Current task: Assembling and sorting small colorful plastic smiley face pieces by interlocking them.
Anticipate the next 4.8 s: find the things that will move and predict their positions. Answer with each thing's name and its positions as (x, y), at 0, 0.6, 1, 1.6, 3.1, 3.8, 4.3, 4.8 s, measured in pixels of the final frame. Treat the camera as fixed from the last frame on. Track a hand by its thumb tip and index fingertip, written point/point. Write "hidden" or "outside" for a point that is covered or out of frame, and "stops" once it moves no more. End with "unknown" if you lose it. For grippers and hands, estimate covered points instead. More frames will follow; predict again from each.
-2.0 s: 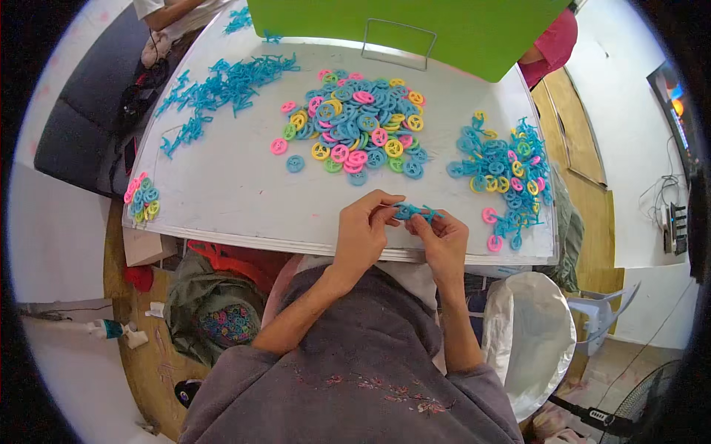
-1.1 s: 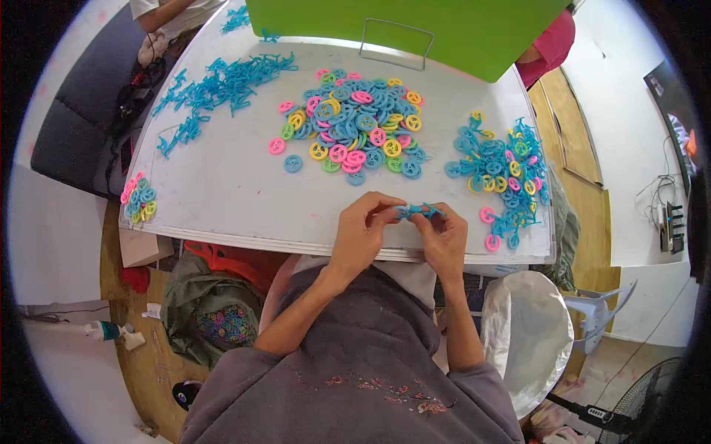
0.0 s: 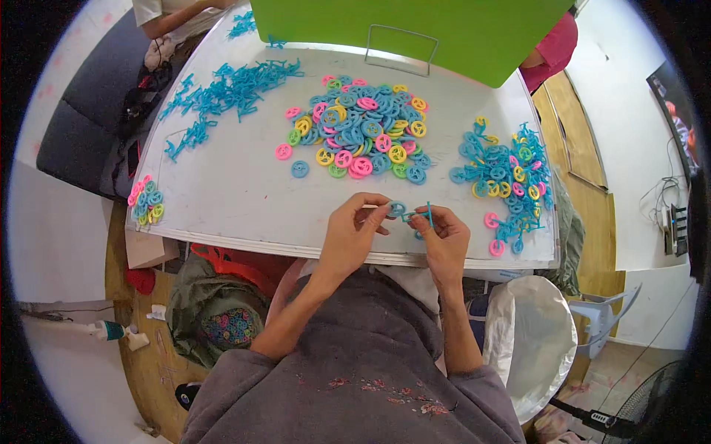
blue plastic wheel: (419, 233) (416, 235) (419, 242) (407, 242) hidden hidden hidden hidden
left hand: (385, 209)/(389, 203) (391, 216)/(399, 203) (395, 219)/(404, 205) (391, 212)/(396, 197) (202, 140)/(199, 137) (199, 141)/(200, 137) (186, 136)/(198, 123) (225, 145)/(231, 143)
right hand: (413, 218)/(416, 209) (411, 219)/(413, 216) (412, 218)/(410, 214) (410, 219)/(410, 213) (498, 214)/(496, 197) (477, 214)/(469, 204) (460, 214)/(452, 207) (424, 215)/(416, 206)

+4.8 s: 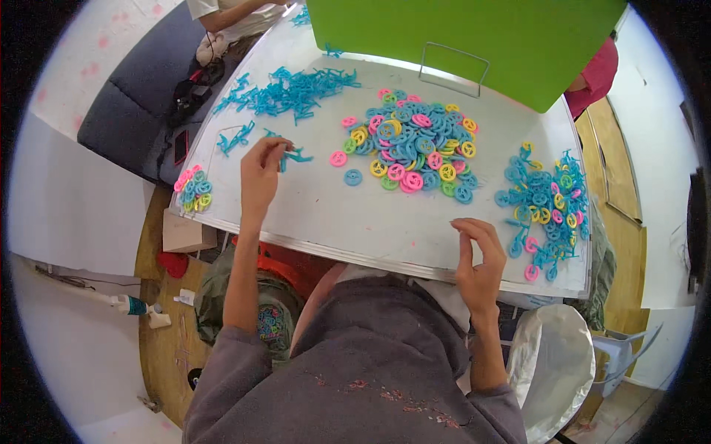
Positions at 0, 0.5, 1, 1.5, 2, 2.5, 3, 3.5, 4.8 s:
blue plastic toy bike frame: (291, 157) (407, 248) (445, 238) (444, 230) (441, 233) (439, 234) (442, 234) (439, 232) (430, 234)
left hand: (283, 145)/(288, 144) (402, 221)/(407, 210) (397, 176)/(399, 163) (421, 221)/(427, 209) (419, 218)/(421, 214) (416, 223)/(418, 220) (422, 221)/(424, 219) (421, 220)/(419, 217) (418, 212)/(423, 211)
right hand: (468, 234)/(461, 224) (405, 248)/(406, 230) (441, 234)/(442, 213) (436, 231)/(440, 222) (430, 235)/(438, 230) (428, 235)/(432, 232) (428, 234)/(436, 230) (431, 227)/(432, 227) (436, 236)/(434, 224)

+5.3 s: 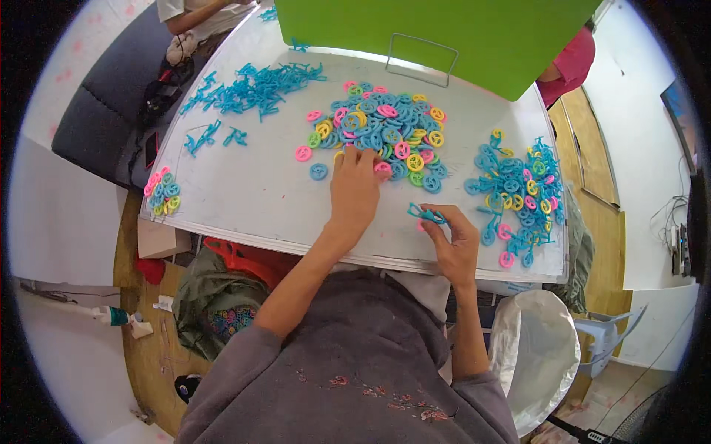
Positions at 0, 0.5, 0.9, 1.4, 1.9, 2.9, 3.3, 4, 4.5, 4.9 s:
blue plastic toy bike frame: (428, 215) (417, 222) (415, 224) (410, 221) (420, 212) (423, 211) (418, 213) hidden hidden hidden
pink plastic wheel: (382, 169) (397, 209) (392, 211) (391, 210) (399, 211) (401, 210) (391, 215) hidden hidden hidden
blue plastic toy bike frame: (235, 137) (235, 137) (235, 137) (235, 137) (235, 137) (235, 137) (235, 137) (237, 136) (381, 228) (403, 219)
left hand: (380, 167)/(375, 160) (401, 208)/(393, 208) (396, 208)/(390, 207) (394, 207)/(388, 208) (394, 205)/(395, 207) (394, 208)/(397, 207) (389, 218)/(393, 209) (245, 146)/(243, 141) (360, 225)/(360, 225) (319, 171)/(318, 158)
right hand: (424, 225)/(425, 212) (420, 227)/(420, 213) (417, 227)/(415, 215) (417, 223)/(414, 211) (418, 218)/(416, 215) (422, 216)/(421, 210) (417, 219)/(419, 205) (526, 193)/(550, 185) (377, 230)/(375, 221) (396, 225)/(399, 215)

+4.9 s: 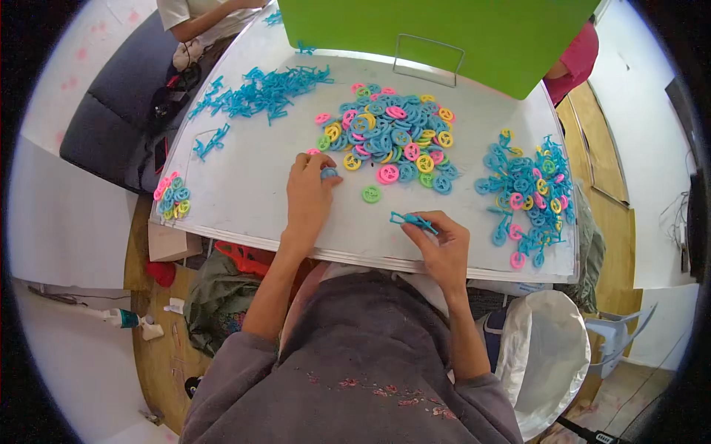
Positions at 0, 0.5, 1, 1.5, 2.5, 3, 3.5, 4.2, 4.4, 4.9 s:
blue plastic toy bike frame: (414, 221) (408, 230) (413, 222) (414, 220) (424, 211) (460, 217) (457, 216) (439, 215) (437, 213) (422, 212)
blue plastic wheel: (329, 173) (385, 221) (395, 220) (395, 220) hidden hidden (461, 229) (446, 227) (445, 225) (421, 233)
left hand: (330, 173)/(328, 160) (381, 216)/(382, 210) (380, 218)/(390, 215) (377, 216)/(385, 213) (398, 226)/(404, 217) (383, 146)/(381, 136) (385, 151)/(383, 133) (410, 211)/(411, 199) (407, 211)/(406, 200) (394, 210)/(401, 199)
right hand: (407, 227)/(410, 217) (412, 235)/(406, 222) (409, 229)/(408, 221) (406, 225)/(404, 222) (414, 219)/(426, 198) (446, 205)/(444, 199) (442, 210)/(438, 203) (426, 218)/(425, 203) (423, 216)/(424, 206) (418, 212)/(413, 208)

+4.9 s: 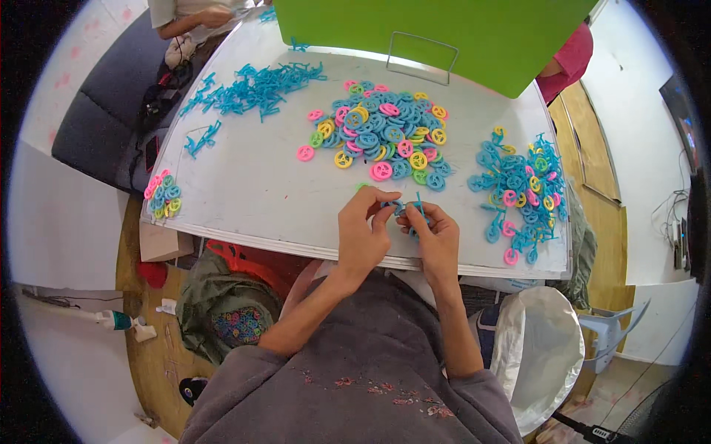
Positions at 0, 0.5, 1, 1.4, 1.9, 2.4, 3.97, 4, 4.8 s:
blue plastic toy bike frame: (414, 210) (413, 209) (409, 214) (411, 214) (411, 214) (449, 209) hidden hidden hidden
blue plastic wheel: (413, 231) (414, 235) (408, 236) (410, 237) (410, 232) (446, 226) hidden hidden hidden
blue plastic wheel: (394, 208) (398, 205) (394, 207) (398, 208) (398, 209) (438, 202) hidden hidden hidden
blue plastic toy bike frame: (209, 134) (209, 134) (209, 134) (209, 134) (209, 134) (209, 134) (428, 224) stops
left hand: (386, 208)/(393, 196) (388, 205)/(397, 190) (385, 208)/(399, 189) (386, 208)/(400, 191) (388, 204)/(401, 193) (366, 192)/(364, 170) (387, 180)/(390, 158) (385, 179)/(388, 159) (399, 213)/(403, 208)
right hand: (410, 209)/(405, 205) (410, 208)/(409, 202) (407, 215)/(408, 208) (408, 212)/(409, 208) (410, 215)/(409, 205) (457, 217)/(458, 202) (420, 229)/(422, 221) (421, 228)/(422, 220) (412, 226)/(418, 219)

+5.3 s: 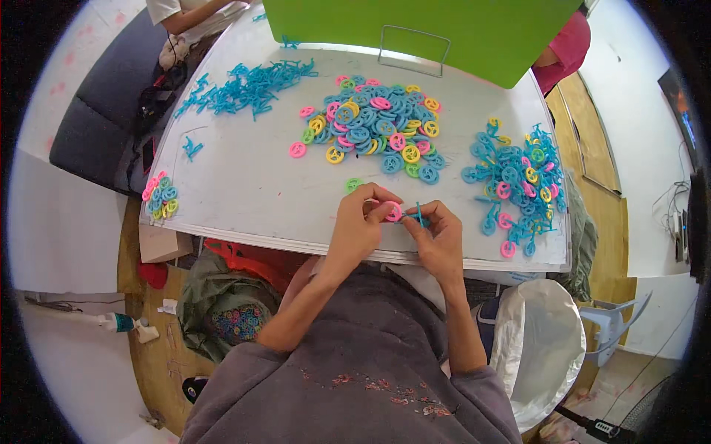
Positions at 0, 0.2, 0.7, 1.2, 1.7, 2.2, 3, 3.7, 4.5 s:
blue plastic toy bike frame: (416, 215) (417, 210) (405, 217) (404, 215) (406, 232) (424, 214) (425, 217) (429, 208) (488, 197)
pink plastic wheel: (392, 211) (396, 207) (392, 206) (391, 206) (408, 213) hidden hidden hidden hidden
pink plastic wheel: (381, 190) (381, 190) (381, 190) (381, 190) (384, 194) (387, 198) (397, 212) (402, 207) (472, 197)
left hand: (392, 205)/(395, 201) (391, 201)/(394, 197) (385, 201)/(388, 195) (382, 201)/(387, 195) (386, 198)/(388, 187) (387, 201)/(381, 194) (395, 212)/(393, 213) (387, 206)/(393, 201) (209, 147)/(198, 137)
right hand: (403, 221)/(408, 215) (401, 216)/(407, 208) (401, 215)/(405, 207) (403, 211)/(404, 204) (413, 236)/(413, 226) (421, 220)/(427, 212) (413, 223)/(416, 215) (413, 211)/(414, 210) (488, 201)/(497, 196)

